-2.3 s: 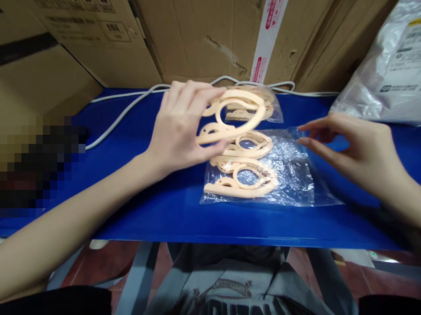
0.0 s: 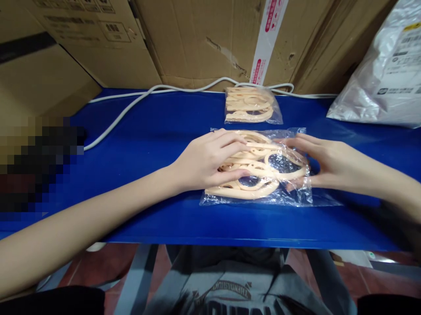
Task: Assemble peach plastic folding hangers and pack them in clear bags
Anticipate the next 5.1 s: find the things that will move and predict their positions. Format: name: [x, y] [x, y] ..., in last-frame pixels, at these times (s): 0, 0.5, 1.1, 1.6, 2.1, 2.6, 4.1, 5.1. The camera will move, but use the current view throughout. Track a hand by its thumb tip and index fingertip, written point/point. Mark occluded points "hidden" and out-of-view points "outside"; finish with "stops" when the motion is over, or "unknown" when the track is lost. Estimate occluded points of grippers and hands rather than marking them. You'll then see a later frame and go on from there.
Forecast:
peach folding hanger: [273, 163] [256, 161] [258, 158] [248, 157] [242, 152] hidden hidden hidden
clear plastic bag: [260, 168] [253, 163] [254, 163] [253, 163] [253, 162] [265, 174] [265, 177] [250, 174]
left hand: [248, 172]/[248, 152] [245, 170]/[245, 144] [248, 172]/[248, 138] [246, 170]/[248, 142] [246, 177]/[255, 144] [250, 221]/[273, 170] [288, 238]/[291, 201] [288, 220]/[296, 218]
right hand: [287, 186]/[273, 146] [278, 178]/[270, 153] [281, 169]/[276, 157] [283, 161]/[278, 157] [284, 160]/[270, 150] [292, 146]/[287, 125] [298, 134]/[292, 128] [279, 166]/[262, 151]

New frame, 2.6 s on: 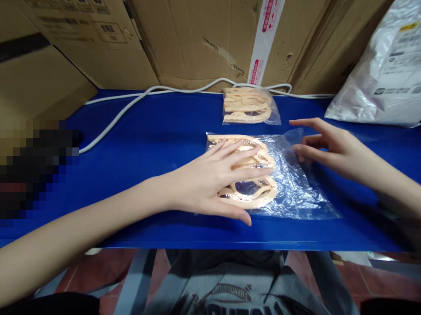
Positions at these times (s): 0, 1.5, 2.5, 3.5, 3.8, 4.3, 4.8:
clear plastic bag: [263, 175] [263, 179] [248, 176] [258, 170] [259, 171] [264, 113] [252, 92]
bunch of peach folding hangers: [242, 172] [246, 170] [246, 172] [253, 168] [254, 167] [261, 112] [247, 91]
left hand: [249, 224]/[271, 171] [288, 240]/[290, 202] [287, 223]/[295, 220] [288, 211]/[276, 207] [289, 211]/[269, 218] [302, 160]/[299, 160] [270, 111]/[276, 104]
right hand: [290, 147]/[285, 125] [297, 134]/[290, 129] [277, 167]/[261, 152] [291, 145]/[301, 153] [286, 153]/[272, 131] [289, 99]/[286, 81] [261, 72]/[264, 72]

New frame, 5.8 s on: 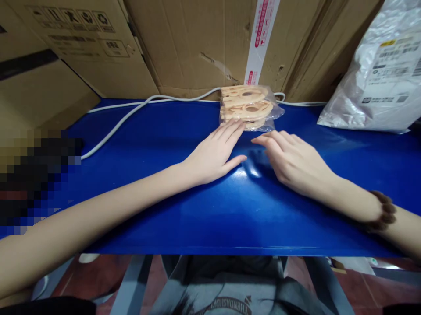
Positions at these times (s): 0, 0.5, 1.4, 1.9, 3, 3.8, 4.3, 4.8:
clear plastic bag: [250, 102] [250, 102] [250, 102] [250, 102] [245, 101] [253, 104] [244, 149] [241, 170]
bunch of peach folding hangers: [246, 102] [246, 102] [246, 102] [246, 102] [244, 101] [249, 104] [238, 150] [233, 169]
left hand: [247, 158]/[245, 125] [246, 172]/[245, 144] unknown
right hand: [261, 151]/[253, 141] [254, 170]/[246, 146] [254, 170]/[246, 146] [253, 170]/[246, 146] [262, 113]/[256, 90] [277, 92]/[270, 100] [263, 146]/[271, 145] [263, 165]/[255, 166]

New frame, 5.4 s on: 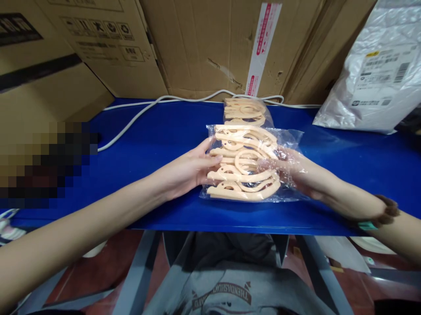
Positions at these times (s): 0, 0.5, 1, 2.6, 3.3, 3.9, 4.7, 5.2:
clear plastic bag: [251, 163] [248, 164] [245, 165] [379, 150] stops
bunch of peach folding hangers: [244, 163] [259, 168] [257, 185] stops
clear plastic bag: [248, 112] [248, 112] [248, 112] [251, 112] [253, 132] [249, 149] [187, 147] [160, 92]
bunch of peach folding hangers: [245, 111] [245, 111] [245, 111] [250, 112] [245, 132] [237, 148] [253, 157] [250, 155]
right hand: [254, 167]/[247, 145] [262, 157]/[263, 154] [282, 104]/[279, 133] [265, 128]/[256, 117] [272, 122]/[262, 124] [272, 149]/[258, 124] [270, 150]/[265, 137] [265, 150]/[265, 134]

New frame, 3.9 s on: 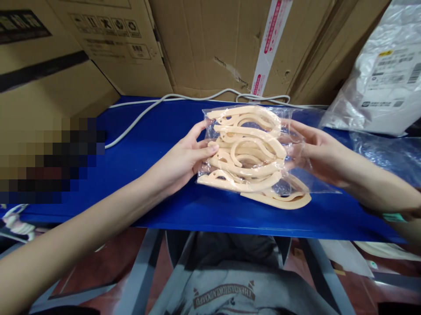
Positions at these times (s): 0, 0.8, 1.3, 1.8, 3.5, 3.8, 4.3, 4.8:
clear plastic bag: [257, 151] [193, 147] [167, 91] [245, 109] [404, 100] stops
bunch of peach folding hangers: [245, 149] [259, 158] [256, 156] [255, 161] [250, 156] [250, 150] stops
peach folding hanger: hidden hidden hidden hidden [239, 162] [237, 153] [285, 86] [289, 84]
left hand: [226, 148]/[219, 120] [178, 136]/[182, 118] [124, 109]/[126, 79] [203, 106]/[196, 88] [238, 196]/[252, 144] [238, 170]/[244, 135] [259, 86]/[254, 85] [271, 52]/[270, 82]
right hand: [280, 150]/[265, 125] [277, 152]/[272, 138] [272, 151]/[271, 135] [280, 145]/[273, 145] [295, 171]/[283, 163] [276, 164]/[272, 159] [283, 63]/[282, 65] [282, 66]/[283, 76]

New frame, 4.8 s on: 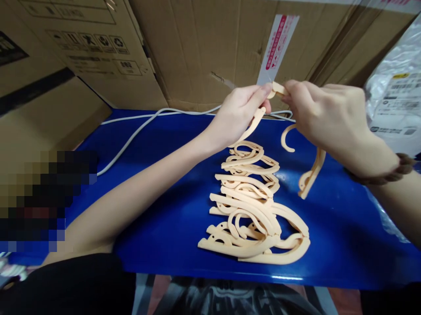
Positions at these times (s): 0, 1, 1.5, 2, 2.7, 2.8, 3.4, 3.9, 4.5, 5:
peach folding hanger: [289, 118] [331, 90] [278, 88] [260, 105] [266, 115] [267, 116] [272, 126] stops
peach folding hanger: hidden hidden hidden hidden [244, 120] [253, 117] [287, 110] [308, 117] [265, 98] [293, 94]
left hand: [270, 84]/[268, 116] [271, 99]/[271, 110] [272, 104]/[270, 104] [258, 128]/[270, 114] [256, 101]/[246, 111] [255, 97]/[251, 110] [265, 94]/[264, 109] [268, 101]/[258, 123] [264, 94]/[265, 109] [229, 109]/[230, 116]
right hand: [283, 96]/[284, 101] [341, 74]/[375, 59] [326, 70]/[358, 60] [280, 103]/[278, 100] [260, 109]/[257, 123] [256, 109]/[254, 124] [286, 100]/[279, 109] [344, 74]/[341, 71] [280, 103]/[273, 105] [296, 98]/[291, 98]

